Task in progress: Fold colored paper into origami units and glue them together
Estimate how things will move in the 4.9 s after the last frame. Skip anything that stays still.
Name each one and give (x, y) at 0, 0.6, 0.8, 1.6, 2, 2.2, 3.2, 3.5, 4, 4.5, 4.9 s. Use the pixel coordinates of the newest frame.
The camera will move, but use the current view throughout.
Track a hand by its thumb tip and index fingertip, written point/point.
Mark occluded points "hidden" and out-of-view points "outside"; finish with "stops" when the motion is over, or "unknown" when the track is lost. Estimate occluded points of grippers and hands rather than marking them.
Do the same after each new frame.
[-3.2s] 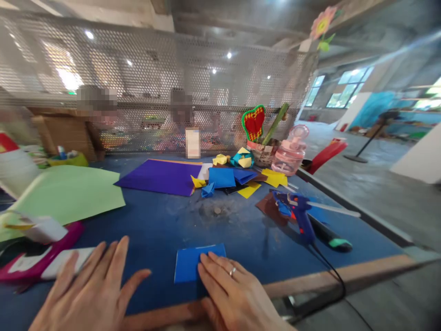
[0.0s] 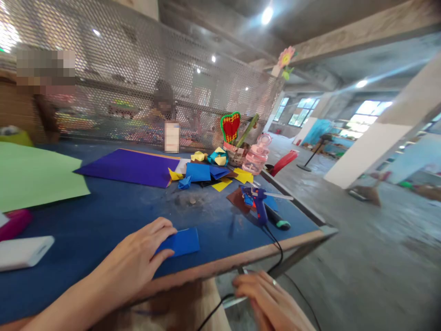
folded blue paper: (179, 243) (177, 232) (166, 195) (169, 186) (171, 184) (172, 182) (165, 198) (166, 196) (167, 195) (163, 188) (164, 188)
left hand: (172, 247)/(177, 236) (163, 234)/(162, 230) (158, 196)/(159, 198) (169, 191)/(165, 190) (160, 186)/(162, 167) (162, 185)/(161, 169) (167, 188)/(164, 190) (163, 186)/(161, 188) (161, 185)/(160, 187) (154, 179)/(152, 183) (153, 179)/(152, 182)
right hand: (256, 295)/(231, 286) (185, 234)/(179, 208) (178, 199)/(171, 197) (175, 193)/(174, 192) (176, 188)/(176, 186) (175, 188)/(175, 186) (170, 198)/(176, 188) (180, 189)/(180, 185) (179, 190)/(182, 178) (191, 174)/(188, 175) (184, 189)/(184, 196)

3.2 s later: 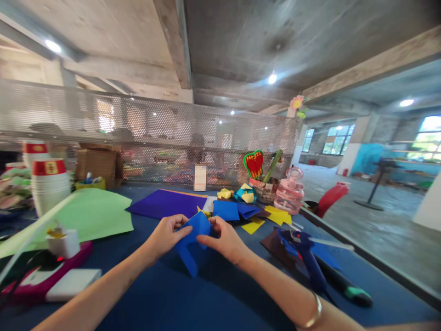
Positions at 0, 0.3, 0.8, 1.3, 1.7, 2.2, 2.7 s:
folded blue paper: (193, 238) (194, 237) (195, 235) (192, 227) (192, 227) (184, 213) (193, 222)
left hand: (195, 228)/(192, 229) (192, 225)/(190, 227) (190, 224)/(188, 226) (184, 218)/(182, 221) (183, 218)/(182, 221) (172, 207)/(171, 207) (183, 218)/(181, 219)
right hand: (198, 238)/(203, 227) (208, 229)/(207, 225) (206, 231)/(209, 217) (218, 213)/(215, 214) (211, 230)/(211, 238) outside (171, 320)/(138, 302)

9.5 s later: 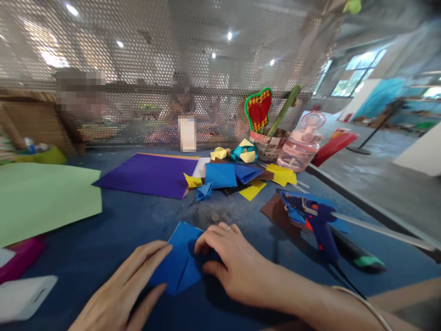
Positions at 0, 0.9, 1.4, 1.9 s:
folded blue paper: (179, 259) (179, 261) (176, 273) (178, 275)
left hand: (159, 286)/(170, 247) (168, 240)/(173, 222) (137, 297)/(166, 295) unknown
right hand: (208, 267)/(200, 256) (210, 265)/(204, 266) (209, 263)/(192, 279) (208, 298)/(191, 314)

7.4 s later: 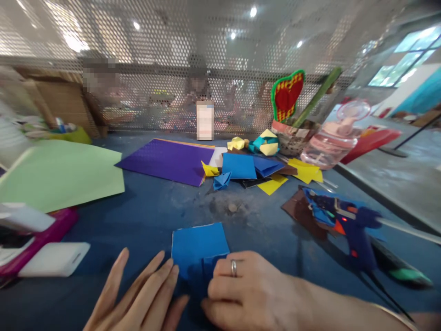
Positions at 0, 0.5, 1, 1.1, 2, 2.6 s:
folded blue paper: (200, 257) (196, 258) (195, 245) (194, 241) (201, 212) (218, 190)
left hand: (177, 294)/(182, 280) (183, 281)/(172, 249) (184, 265)/(175, 237) (185, 261)/(180, 236) (200, 220)/(203, 209) (211, 189)/(210, 188)
right hand: (211, 324)/(215, 318) (222, 250)/(217, 245) (216, 262)/(219, 266) (214, 263)/(217, 265) (194, 208)/(199, 213) (224, 176)/(227, 191)

